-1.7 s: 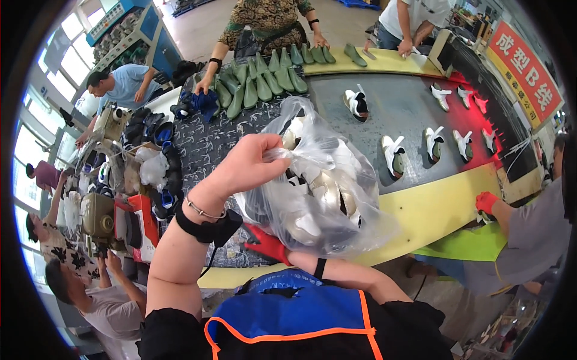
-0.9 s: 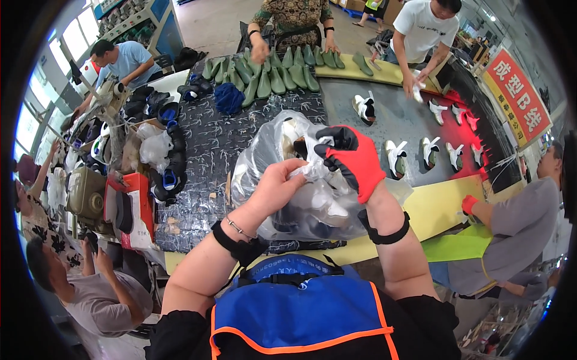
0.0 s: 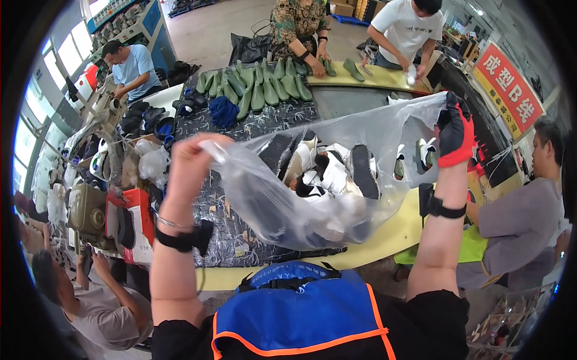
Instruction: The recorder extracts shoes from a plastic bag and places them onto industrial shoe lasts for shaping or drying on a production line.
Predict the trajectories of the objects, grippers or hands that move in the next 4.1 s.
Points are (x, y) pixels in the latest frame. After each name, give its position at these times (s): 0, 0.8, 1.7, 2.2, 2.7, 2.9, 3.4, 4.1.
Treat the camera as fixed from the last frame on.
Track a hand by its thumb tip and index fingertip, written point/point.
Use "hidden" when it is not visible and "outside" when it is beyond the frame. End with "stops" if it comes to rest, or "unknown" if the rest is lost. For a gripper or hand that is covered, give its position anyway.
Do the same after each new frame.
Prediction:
clear plastic bag of shoes: (311, 184) (267, 184) (268, 185) (282, 179) (266, 179) (272, 163) (289, 180) (290, 178)
left hand: (222, 148)/(229, 143) (165, 154)/(173, 159) (192, 205)/(191, 188) (253, 160)/(241, 142) (197, 156)/(194, 162) (174, 137)/(182, 142) (217, 161)/(224, 170) (237, 177)/(236, 180)
right hand: (450, 97)/(448, 100) (399, 160)/(396, 160) (326, 244)/(324, 221) (337, 158)/(335, 146) (355, 123)/(346, 126) (386, 112)/(370, 107) (370, 153)/(363, 153) (322, 179)/(330, 146)

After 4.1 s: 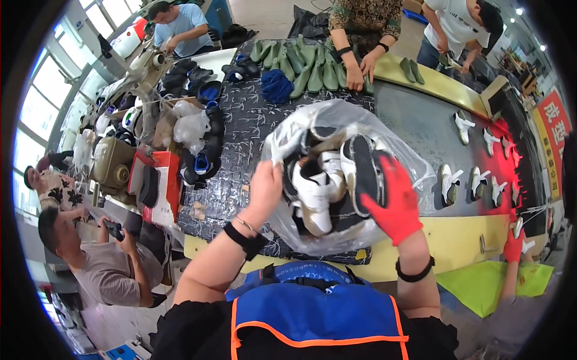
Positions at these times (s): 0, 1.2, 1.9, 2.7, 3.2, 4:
clear plastic bag of shoes: (335, 178) (348, 173) stops
white strap shoe: hidden (343, 269) (295, 254) (384, 265) (368, 241) (360, 349)
white strap shoe: hidden hidden (318, 243) (318, 243) (364, 317) outside
left hand: (279, 167)/(277, 168) (300, 264)/(333, 228) (278, 220)/(289, 223) (345, 264)/(346, 256) (362, 277)/(365, 270) (335, 350)/(344, 347)
right hand: (373, 197)/(391, 163) (361, 269)/(348, 248) (300, 292)/(318, 261) (368, 255)/(368, 243) (366, 275)/(376, 265) outside

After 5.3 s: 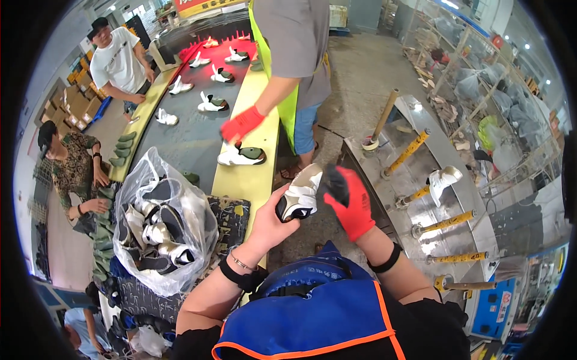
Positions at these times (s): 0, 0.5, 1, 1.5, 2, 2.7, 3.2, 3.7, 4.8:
white strap shoe: (299, 193) (301, 198) (352, 182) (416, 135) hidden hidden hidden hidden hidden
white strap shoe: hidden hidden hidden hidden hidden (177, 258) (148, 301) (138, 289) (140, 299)
left hand: (296, 218)/(289, 184) (280, 202)/(285, 192) (310, 206)/(306, 191) (276, 235)/(272, 228) (189, 279)/(186, 279) (191, 287)/(173, 281) (163, 324)/(160, 329) (174, 313)/(152, 307) (157, 308)/(148, 302)
right hand: (325, 195)/(331, 169) (324, 215)/(314, 193) (365, 191)/(368, 176) (405, 154)/(404, 147) (199, 231)/(191, 219) (173, 219)/(170, 220) (179, 203)/(159, 189) (179, 220)/(163, 209) (176, 272)/(165, 271)

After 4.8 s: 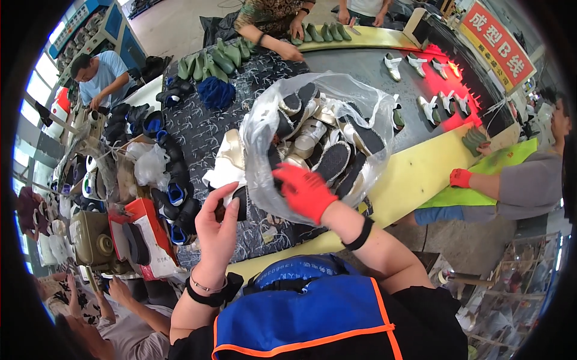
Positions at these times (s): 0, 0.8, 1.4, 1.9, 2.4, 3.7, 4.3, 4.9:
white strap shoe: (229, 171) (262, 137) (404, 251) (423, 316) (411, 341) (417, 349) (407, 332) (399, 337)
white strap shoe: (293, 169) (353, 145) (410, 267) (400, 328) outside outside stops
left hand: (237, 201)/(235, 186) (273, 205)/(301, 185) (387, 279)/(388, 265) (384, 334)/(398, 329) (386, 333)/(393, 348) (408, 355)/(431, 351) (392, 326)/(411, 321) (391, 332)/(409, 328)
right hand: (284, 189)/(277, 174) (384, 109)/(388, 118) (397, 284)/(425, 267) (411, 337)/(417, 332) outside (402, 354)/(417, 356) (396, 336)/(407, 333) (393, 347)/(395, 340)

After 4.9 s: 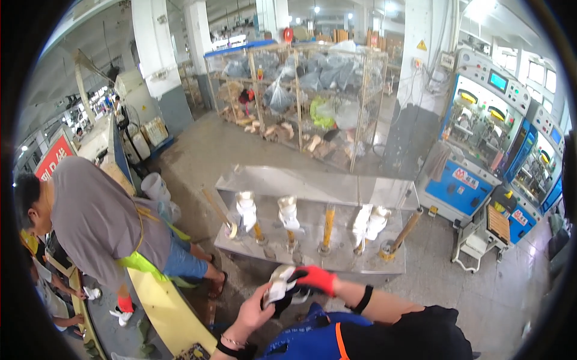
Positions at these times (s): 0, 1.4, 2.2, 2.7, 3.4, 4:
left hand: (275, 306)/(266, 284) outside outside outside outside outside
right hand: (295, 284)/(289, 281) outside outside outside outside outside

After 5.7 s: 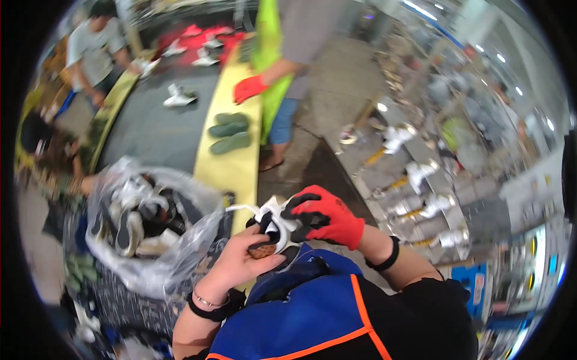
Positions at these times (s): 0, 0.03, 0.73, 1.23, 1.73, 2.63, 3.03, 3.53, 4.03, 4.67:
white strap shoe: (397, 138) (397, 138) (397, 138) (394, 143) (301, 168) (144, 148) stops
white strap shoe: (420, 174) (420, 174) (419, 174) (391, 164) (339, 169) hidden hidden hidden hidden hidden
white strap shoe: (269, 229) (275, 227) (278, 189) (278, 174) (231, 199) (204, 242) (198, 188) (287, 175) (294, 174) (309, 171)
white strap shoe: (293, 229) (300, 229) (278, 208) (282, 194) (242, 224) (228, 263) (231, 168) (312, 182) (329, 192) (422, 175)
left hand: (281, 259)/(271, 244) (286, 259)/(278, 244) (261, 196)/(259, 201) (266, 188)/(266, 195) (236, 234)/(232, 225) (236, 293)/(211, 268) (268, 214)/(250, 198) (312, 227)/(309, 209) (291, 217)/(309, 201) (303, 211)/(306, 196)
right hand: (304, 238)/(290, 209) (307, 235)/(297, 209) (429, 166)/(438, 162) (408, 137)/(417, 137) (311, 149)/(312, 138) (183, 82)/(191, 67) (267, 189)/(242, 150) (325, 187)/(320, 175) (350, 192)/(344, 184) (415, 183)/(420, 178)

